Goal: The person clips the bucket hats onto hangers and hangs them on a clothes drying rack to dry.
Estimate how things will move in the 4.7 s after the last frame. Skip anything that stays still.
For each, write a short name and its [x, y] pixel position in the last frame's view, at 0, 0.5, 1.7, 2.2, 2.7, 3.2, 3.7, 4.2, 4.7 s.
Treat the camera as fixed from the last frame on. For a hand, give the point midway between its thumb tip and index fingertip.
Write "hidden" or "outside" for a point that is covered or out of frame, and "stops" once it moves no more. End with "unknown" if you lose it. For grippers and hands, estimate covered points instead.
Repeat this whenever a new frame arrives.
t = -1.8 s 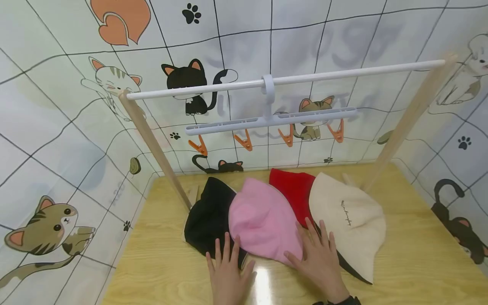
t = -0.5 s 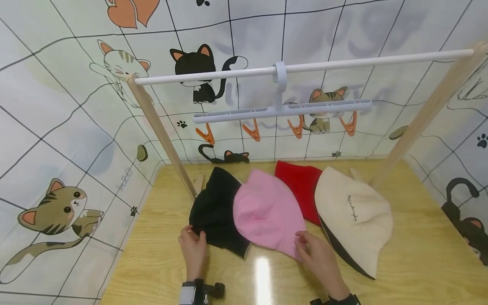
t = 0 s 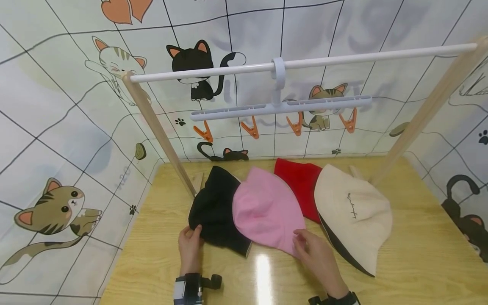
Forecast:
black bucket hat: [216, 210] [215, 209] [211, 206] [209, 202] [206, 197] [205, 195] [203, 190] [204, 187] [207, 186]
left hand: [198, 226] [200, 217] [190, 203] [190, 197] [189, 188] [188, 184] [187, 179] [187, 174] [191, 173]
right hand: [297, 238] [294, 236] [274, 227] [265, 222] [258, 215] [247, 200] [236, 180] [229, 166] [220, 146]

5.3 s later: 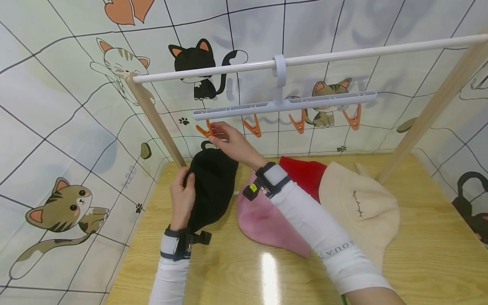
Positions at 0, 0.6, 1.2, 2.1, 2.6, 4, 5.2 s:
pale blue hanger with orange clips: [280, 105] [280, 105] [279, 104] [278, 106] [277, 106] [274, 108] [266, 105]
left hand: [197, 173] [201, 169] [203, 165] [203, 165] [205, 162] [203, 157] [192, 157]
right hand: [212, 132] [206, 123] [203, 117] [197, 124] [201, 124] [202, 128] [221, 139]

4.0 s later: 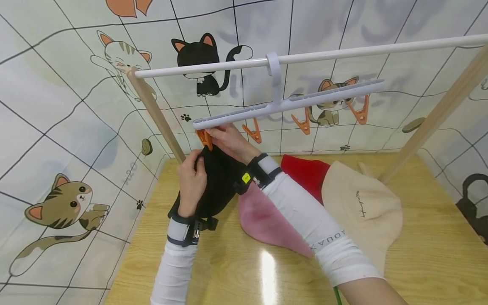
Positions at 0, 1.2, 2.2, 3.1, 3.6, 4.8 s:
pale blue hanger with orange clips: [278, 106] [271, 103] [264, 101] stops
left hand: [206, 155] [195, 155] [195, 159] [195, 161] [197, 162] [212, 166]
right hand: [205, 126] [224, 137] [257, 141] [246, 122] [239, 119] [240, 119]

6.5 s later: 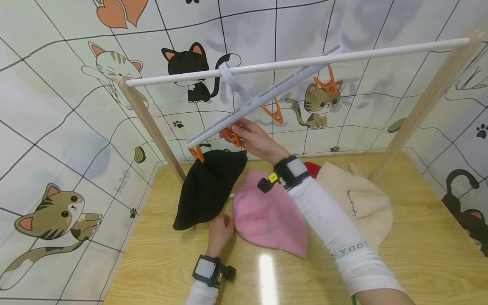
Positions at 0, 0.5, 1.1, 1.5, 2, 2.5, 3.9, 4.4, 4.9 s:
pink bucket hat: [268, 212] [268, 212] [269, 212] [268, 209] [259, 209] [250, 209] [243, 203] [242, 199] [242, 195]
left hand: [233, 221] [239, 220] [241, 216] [239, 207] [233, 197] [227, 190] [230, 176] [232, 173] [234, 168]

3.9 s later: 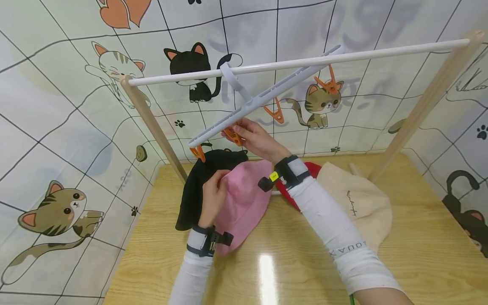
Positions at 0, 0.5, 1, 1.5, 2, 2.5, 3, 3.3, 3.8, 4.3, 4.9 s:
pink bucket hat: [243, 202] [243, 199] [242, 194] [242, 183] [242, 180] [243, 175] [243, 174] stops
left hand: [231, 175] [233, 172] [235, 167] [233, 158] [235, 152] [235, 148] [234, 145] stops
right hand: [233, 125] [233, 124] [233, 123] [234, 124] [236, 125] [238, 126] [237, 126] [237, 126] [235, 128] [244, 128] [269, 127]

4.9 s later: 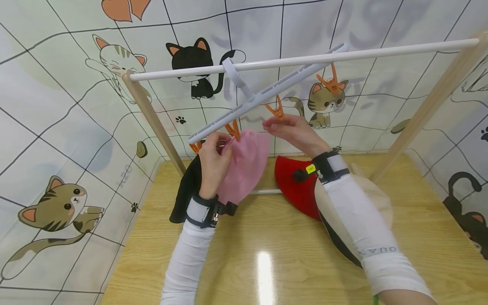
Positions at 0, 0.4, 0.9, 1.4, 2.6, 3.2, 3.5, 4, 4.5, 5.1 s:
red bucket hat: [297, 187] [297, 187] [297, 187] [297, 187] [297, 187] [297, 187] [297, 187] [297, 187] [312, 175] [305, 173]
left hand: [234, 140] [237, 140] [245, 144] [255, 161] [278, 200] [303, 205] [313, 204] [321, 203] [322, 201] [314, 194]
right hand: [271, 125] [280, 125] [290, 128] [303, 132] [344, 145] [352, 150] [349, 151] [354, 150] [354, 155] [356, 157]

